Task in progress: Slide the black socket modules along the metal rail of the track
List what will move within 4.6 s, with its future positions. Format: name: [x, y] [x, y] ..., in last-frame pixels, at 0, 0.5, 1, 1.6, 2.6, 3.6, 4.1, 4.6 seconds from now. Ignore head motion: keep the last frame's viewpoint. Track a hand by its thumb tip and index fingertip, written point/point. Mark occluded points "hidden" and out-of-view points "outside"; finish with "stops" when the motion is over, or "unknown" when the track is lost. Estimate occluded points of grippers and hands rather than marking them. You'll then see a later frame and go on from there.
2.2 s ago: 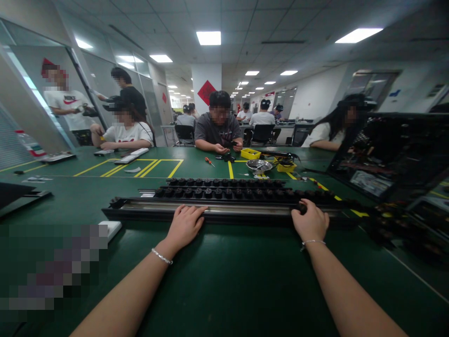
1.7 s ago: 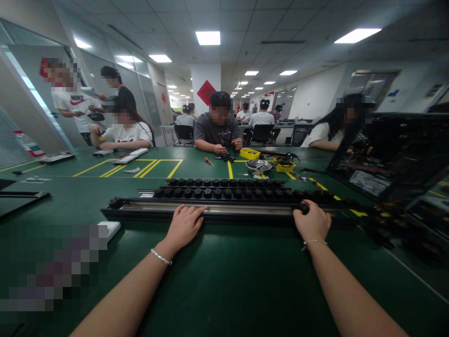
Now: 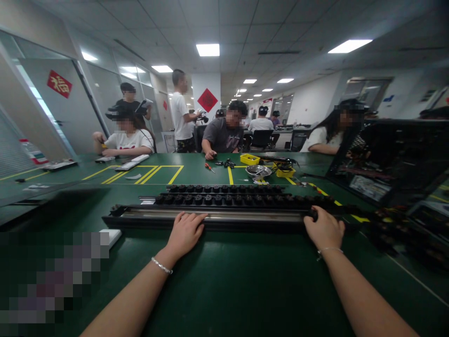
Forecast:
black round socket module: [314, 214] [316, 215] [318, 214] [324, 215] [333, 216] [340, 217] hidden hidden
right hand: [310, 217]/[312, 208] [311, 216]/[311, 206] [314, 216]/[315, 207] [318, 216]/[321, 208] [325, 216]/[330, 211] [332, 217]/[336, 213] unknown

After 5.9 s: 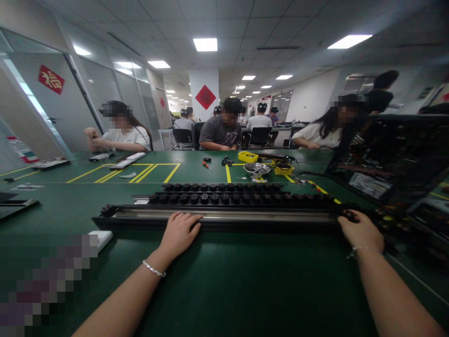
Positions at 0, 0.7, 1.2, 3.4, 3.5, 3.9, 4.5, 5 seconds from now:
black round socket module: [351, 216] [359, 218] [364, 218] hidden hidden hidden hidden hidden
left hand: [199, 223]/[203, 218] [199, 223]/[202, 218] [199, 223]/[202, 218] [194, 219]/[197, 213] [189, 215]/[191, 207] [135, 202]/[122, 195] [125, 209]/[110, 204] [126, 210]/[111, 205]
right hand: [339, 216]/[347, 213] [345, 218]/[354, 215] [350, 218]/[361, 216] unknown

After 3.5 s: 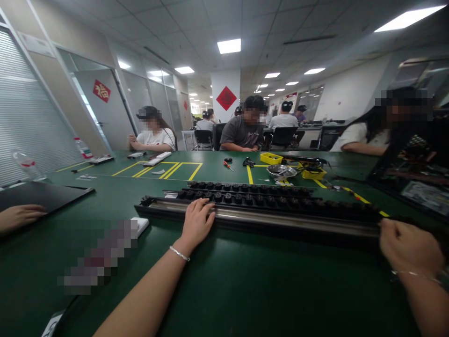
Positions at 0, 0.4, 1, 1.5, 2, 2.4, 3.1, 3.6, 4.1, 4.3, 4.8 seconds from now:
black round socket module: [147, 200] [149, 200] [151, 200] [152, 200] [154, 200] [156, 201] [158, 200] [161, 200] [164, 200] [164, 200] [167, 201]
left hand: [213, 212]/[215, 205] [167, 196]/[156, 188] [158, 201]/[147, 196] [159, 202]/[147, 196] [159, 202]/[148, 198] [160, 203]/[150, 202] [163, 203]/[156, 201] [165, 203]/[159, 201] [169, 203]/[163, 201] [169, 204]/[163, 201] [172, 204]/[167, 204]
right hand: [388, 223]/[384, 223] [332, 223]/[326, 216] [334, 222]/[327, 217] stops

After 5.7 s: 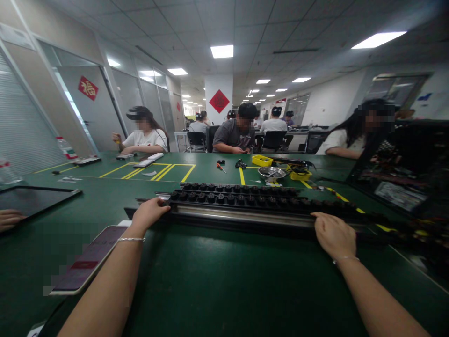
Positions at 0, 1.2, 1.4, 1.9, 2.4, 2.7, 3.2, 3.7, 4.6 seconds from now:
black round socket module: [165, 202] [170, 203] [171, 203] [173, 204] [176, 204] [177, 203] [180, 204] [184, 206] [188, 205]
left hand: [168, 206]/[164, 205] [174, 207]/[169, 206] [175, 207]/[170, 206] [176, 208]/[172, 207] [179, 208]/[174, 207] [180, 208]/[174, 207] [182, 208]/[176, 207] [184, 208]/[179, 207] [187, 209]/[182, 207]

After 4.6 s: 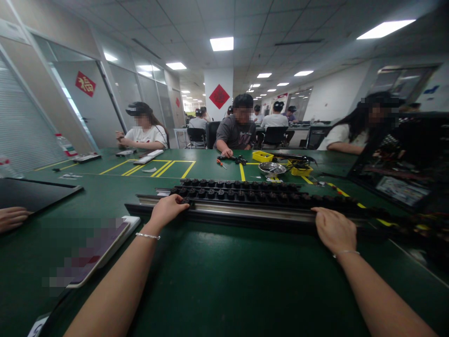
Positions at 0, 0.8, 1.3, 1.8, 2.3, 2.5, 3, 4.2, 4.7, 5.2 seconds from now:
black round socket module: [188, 201] [192, 201] [196, 201] [198, 202] [200, 202] [201, 202] [203, 203] [209, 204] [212, 205] [214, 205]
left hand: [187, 205]/[182, 203] [191, 205]/[186, 203] [197, 206]/[191, 204] [198, 206]/[193, 205] [200, 206]/[195, 204] [201, 207]/[197, 204] [202, 207]/[199, 203] [203, 208]/[203, 206] [203, 208]/[205, 208] [205, 209]/[208, 208]

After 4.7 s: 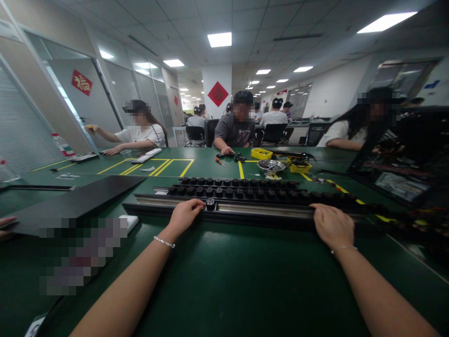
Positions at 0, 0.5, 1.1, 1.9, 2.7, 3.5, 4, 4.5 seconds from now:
black round socket module: [210, 203] [212, 203] [215, 203] [219, 204] [221, 204] [224, 204] stops
left hand: [201, 206]/[204, 206] [203, 207]/[206, 206] [207, 210]/[210, 206] [209, 212]/[214, 207] [209, 216]/[215, 206] [210, 219]/[218, 207] [214, 223]/[221, 208] [214, 223]/[221, 207]
right hand: [319, 210]/[310, 206] [318, 210]/[310, 206] [319, 210]/[310, 206] [318, 210]/[310, 207] [318, 210]/[310, 206] [251, 219]/[244, 209] [237, 220]/[229, 211] [239, 220]/[231, 212]

